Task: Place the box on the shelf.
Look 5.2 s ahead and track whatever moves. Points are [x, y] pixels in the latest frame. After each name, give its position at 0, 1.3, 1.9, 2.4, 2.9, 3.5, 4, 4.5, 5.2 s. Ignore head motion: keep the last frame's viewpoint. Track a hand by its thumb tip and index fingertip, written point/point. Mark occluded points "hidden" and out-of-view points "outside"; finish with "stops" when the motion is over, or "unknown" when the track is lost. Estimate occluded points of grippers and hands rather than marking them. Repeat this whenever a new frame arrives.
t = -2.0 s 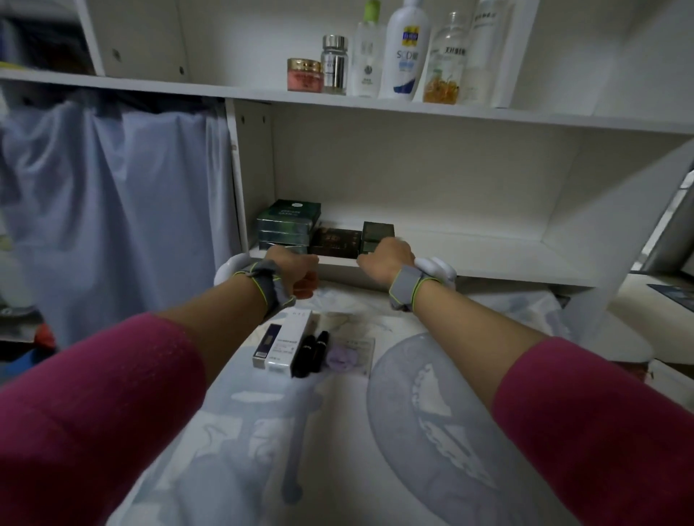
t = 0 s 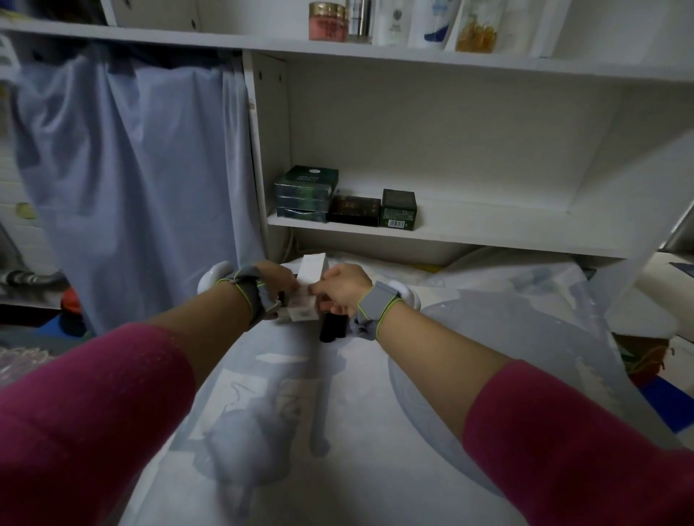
white rectangular box: [309, 282] [429, 233] [428, 211] [423, 217] stops
slim dark blue box: [282, 297] [408, 224] [398, 199] [402, 199] [422, 195] [451, 208] [439, 217] stops
left hand: [296, 285]/[288, 281] [412, 228]/[404, 226] [400, 198]/[395, 202] [404, 197]/[397, 201] [422, 198]/[418, 201] [412, 204]/[415, 202] [404, 210]/[406, 202] [403, 210]/[406, 202] [390, 226]/[396, 230]
right hand: [309, 292]/[322, 288] [434, 232]/[432, 243] [432, 206]/[436, 219] [430, 210]/[431, 220] [424, 183]/[425, 205] [450, 200]/[452, 218] [441, 208]/[449, 222] [444, 210]/[450, 222] [427, 233]/[431, 241]

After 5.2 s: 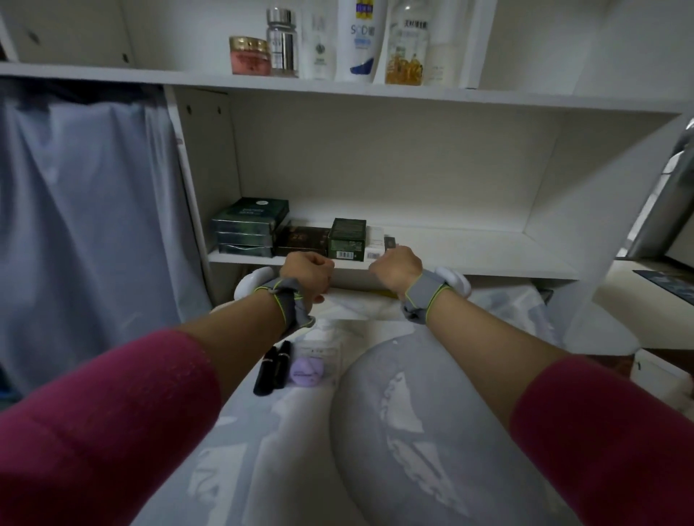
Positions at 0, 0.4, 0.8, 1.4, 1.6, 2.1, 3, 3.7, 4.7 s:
pair of black cosmetic tubes: [273, 368] [273, 368] [275, 368] [280, 364] [285, 363] [292, 359] [359, 332] [414, 269] hidden
purple puff in clear packet: [309, 367] [309, 367] [309, 367] [312, 366] [317, 363] [324, 361] [389, 339] [440, 275] [436, 256]
left hand: [330, 262]/[336, 266] [308, 319]/[307, 327] [287, 350]/[263, 356] [294, 356]/[268, 365] [298, 357]/[269, 367] [319, 365]/[289, 366] [377, 337]/[368, 343] [429, 273]/[421, 275] unknown
right hand: [372, 266]/[377, 274] [342, 328]/[357, 332] [329, 356]/[344, 361] [314, 369]/[331, 365] [316, 365]/[326, 358] [322, 366]/[328, 359] [388, 344]/[392, 337] [438, 278]/[446, 274] [438, 253]/[444, 249]

